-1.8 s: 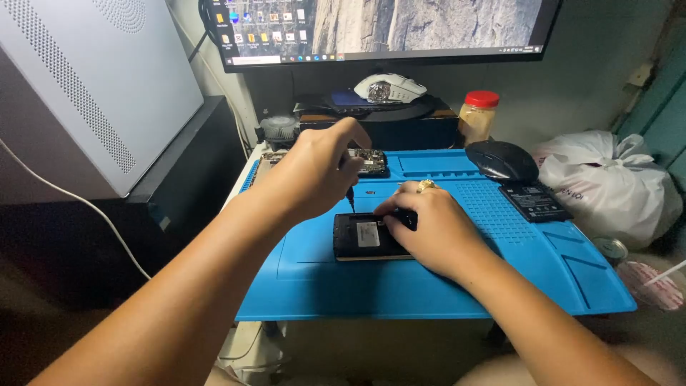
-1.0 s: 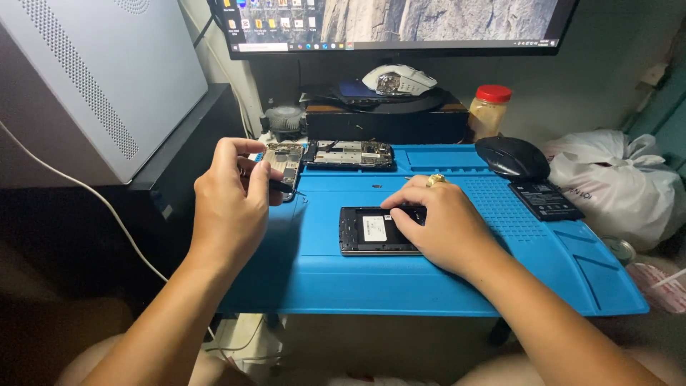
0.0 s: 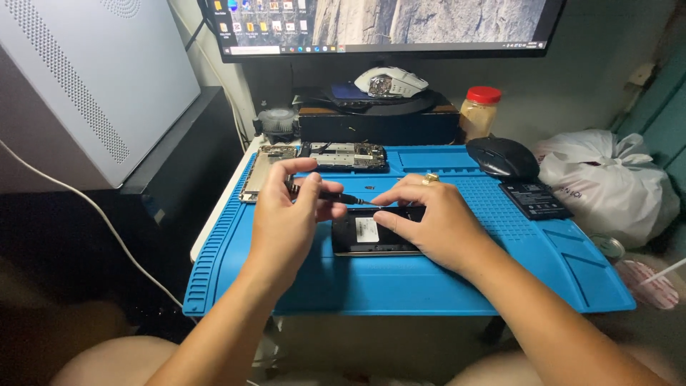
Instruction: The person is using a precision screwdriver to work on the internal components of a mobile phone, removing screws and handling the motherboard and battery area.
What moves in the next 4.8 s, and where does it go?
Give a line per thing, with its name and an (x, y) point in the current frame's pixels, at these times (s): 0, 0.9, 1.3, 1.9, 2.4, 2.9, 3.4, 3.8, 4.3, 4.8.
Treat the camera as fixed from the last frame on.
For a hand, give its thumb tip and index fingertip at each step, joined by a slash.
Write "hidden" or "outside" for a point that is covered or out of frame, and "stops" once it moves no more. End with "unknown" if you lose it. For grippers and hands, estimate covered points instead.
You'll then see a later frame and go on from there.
black precision screwdriver: (334, 197) (335, 201) (336, 201) (334, 196) (285, 225) (315, 223) (331, 208) (333, 216) stops
left hand: (313, 176)/(314, 163) (316, 179)/(318, 167) (318, 180)/(318, 168) (313, 175)/(314, 162) (268, 192)/(272, 183) (307, 193)/(311, 175) (339, 161)/(341, 176) (326, 185)/(352, 180) (329, 175)/(357, 186) (326, 181)/(356, 190)
right hand: (377, 214)/(375, 203) (380, 216)/(383, 215) (379, 216)/(382, 215) (379, 221)/(383, 216) (383, 210)/(388, 213) (385, 210)/(390, 213) (393, 192)/(397, 217) (401, 187)/(399, 196) (400, 186)/(401, 209) (395, 199)/(394, 202)

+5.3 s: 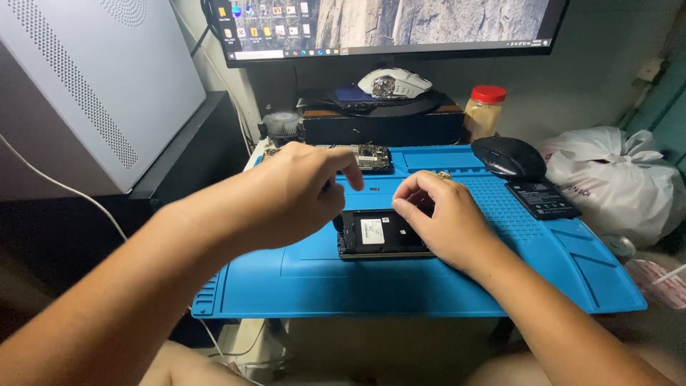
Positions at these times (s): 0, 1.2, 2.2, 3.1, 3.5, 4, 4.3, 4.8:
black precision screwdriver: (338, 222) (352, 181) (351, 186) (347, 189) (345, 190) (348, 190) (352, 190) (312, 193)
left hand: (330, 188)/(357, 192) (336, 161)/(341, 146) (334, 169)/(335, 153) (332, 170)/(332, 157) (333, 175)/(330, 159) (334, 172)/(335, 155) (342, 172)/(342, 155) (295, 182)/(292, 167)
right hand: (397, 202)/(397, 205) (394, 206)/(395, 204) (396, 205)/(397, 201) (395, 206)/(396, 202) (396, 205)/(397, 202) (395, 207)/(397, 201) (389, 213)/(392, 201) (393, 207)/(410, 171)

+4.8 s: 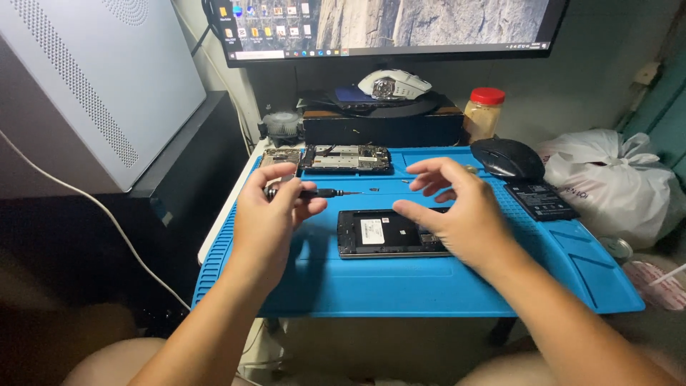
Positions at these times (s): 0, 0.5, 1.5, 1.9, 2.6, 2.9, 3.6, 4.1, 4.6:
black precision screwdriver: (313, 193) (305, 190) (296, 184) (293, 183) (301, 190) (315, 195) (346, 186) (362, 185) (364, 184)
black phone with back cover off: (398, 233) (401, 233) (460, 175) (429, 185) (402, 233) stops
left hand: (297, 182)/(294, 168) (287, 180)/(282, 167) (273, 177)/(270, 167) (268, 176)/(269, 167) (282, 182)/(277, 168) (297, 178)/(295, 161) (333, 158)/(340, 139) (366, 155)/(382, 144) (373, 147)/(380, 149)
right hand: (394, 208)/(411, 172) (421, 260)/(415, 197) (463, 134)/(467, 101) (424, 169)/(416, 147) (398, 215)/(387, 209) (398, 215)/(388, 209) (403, 211)/(395, 208) stops

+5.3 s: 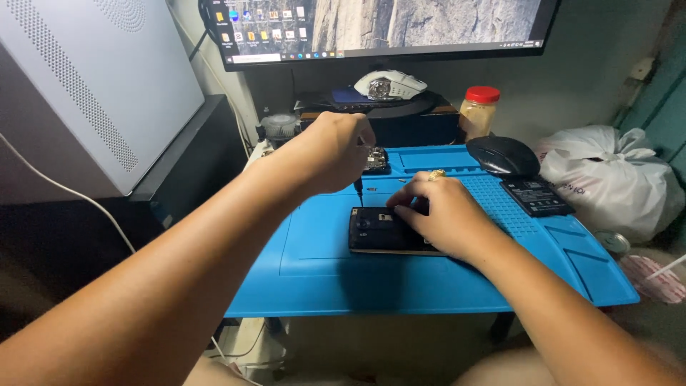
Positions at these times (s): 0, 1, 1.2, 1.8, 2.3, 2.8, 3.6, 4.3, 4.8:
black precision screwdriver: (358, 183) (357, 182) (358, 183) (269, 202) (265, 201) (315, 184) (350, 197) stops
left hand: (360, 146)/(368, 142) (358, 146)/(369, 141) (358, 146)/(369, 141) (258, 190)/(259, 183) (253, 189)/(255, 181) (301, 170)/(301, 162) (341, 185)/(340, 176) stops

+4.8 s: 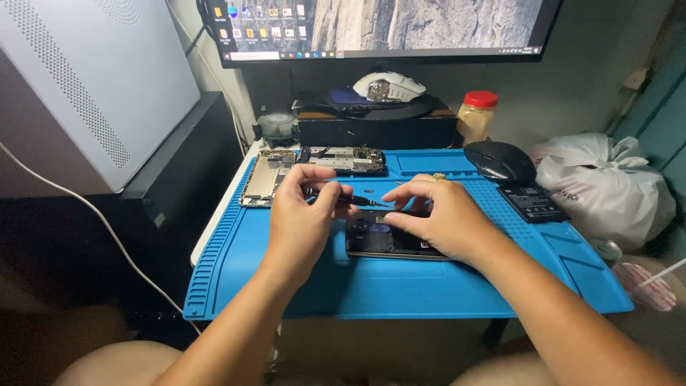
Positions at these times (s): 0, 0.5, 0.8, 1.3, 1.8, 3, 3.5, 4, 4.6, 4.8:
black precision screwdriver: (347, 198) (366, 187) (374, 190) (391, 189) (392, 198) (391, 200) (392, 195) (389, 195) (373, 193) (338, 192)
left hand: (335, 186)/(334, 176) (355, 168)/(363, 143) (368, 167)/(380, 143) (401, 157)/(410, 161) (401, 163)/(411, 161) (402, 166)/(421, 157) (408, 160)/(424, 151) (397, 160)/(417, 149) (371, 178)/(385, 159) (327, 176)/(333, 159)
right hand: (388, 221)/(387, 205) (404, 216)/(393, 191) (404, 218)/(394, 190) (400, 215)/(397, 200) (397, 212)/(398, 206) (396, 211)/(397, 207) (397, 213)/(395, 209) (396, 214)/(394, 206) (397, 216)/(389, 207) (400, 214)/(389, 210)

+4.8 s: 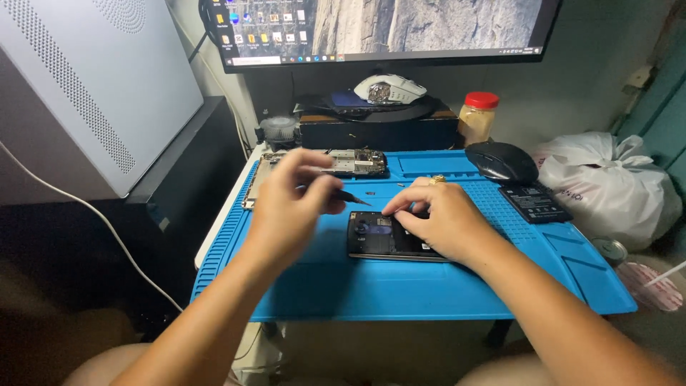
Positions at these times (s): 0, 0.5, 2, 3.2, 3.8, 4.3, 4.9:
black precision screwdriver: (339, 194) (304, 195) (274, 194) (252, 195) (278, 192) (339, 188) (345, 193)
left hand: (328, 179)/(334, 162) (295, 187)/(290, 170) (258, 188)/(245, 174) (236, 195)/(218, 177) (259, 180)/(247, 165) (318, 173)/(314, 162) (326, 175)/(322, 163)

